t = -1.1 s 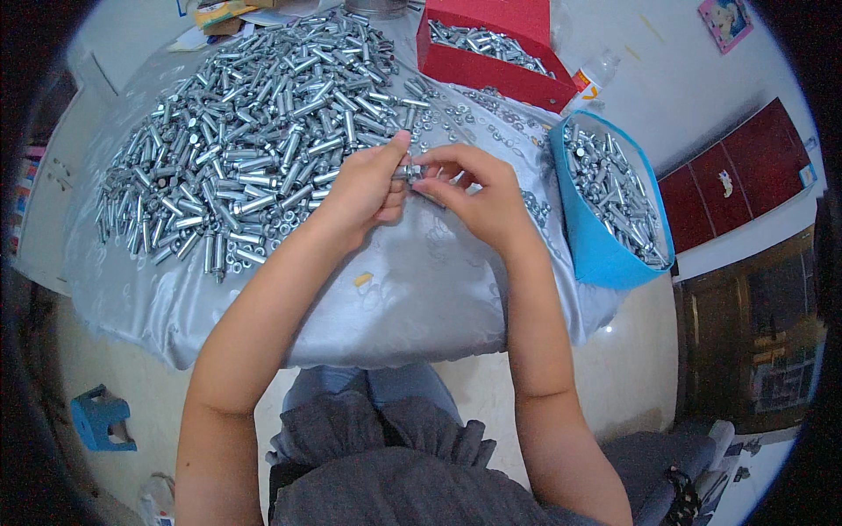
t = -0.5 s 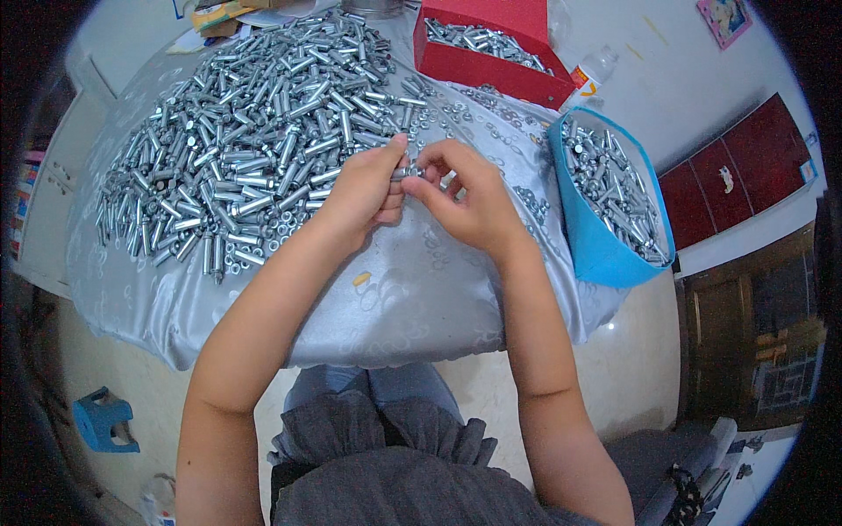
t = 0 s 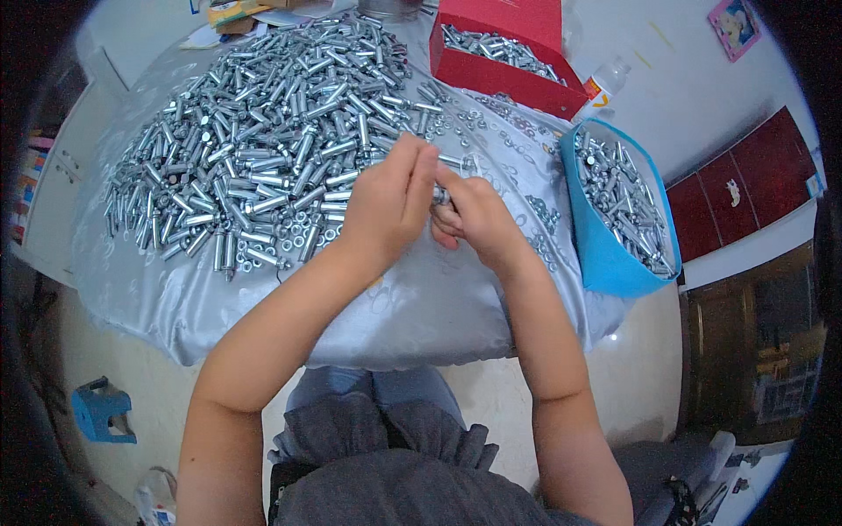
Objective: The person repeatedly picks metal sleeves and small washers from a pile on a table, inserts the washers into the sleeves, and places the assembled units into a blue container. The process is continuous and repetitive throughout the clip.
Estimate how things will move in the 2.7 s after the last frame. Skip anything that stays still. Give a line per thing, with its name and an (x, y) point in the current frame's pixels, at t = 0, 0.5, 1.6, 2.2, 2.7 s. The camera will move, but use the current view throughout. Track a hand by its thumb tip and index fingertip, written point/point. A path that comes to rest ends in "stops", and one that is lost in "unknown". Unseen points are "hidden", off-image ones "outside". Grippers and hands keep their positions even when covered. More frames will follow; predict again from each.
silver sleeve anchor bolt with nut: (438, 195) (422, 181) (428, 179) (421, 182) (430, 184)
left hand: (430, 154)/(424, 163) (413, 142)/(420, 171) (423, 145)/(420, 156) (416, 142)/(419, 165) (425, 159)/(419, 162)
right hand: (442, 159)/(449, 220) (429, 180)/(449, 183) (441, 162)/(446, 207) (433, 173)/(437, 196) (442, 175)/(458, 222)

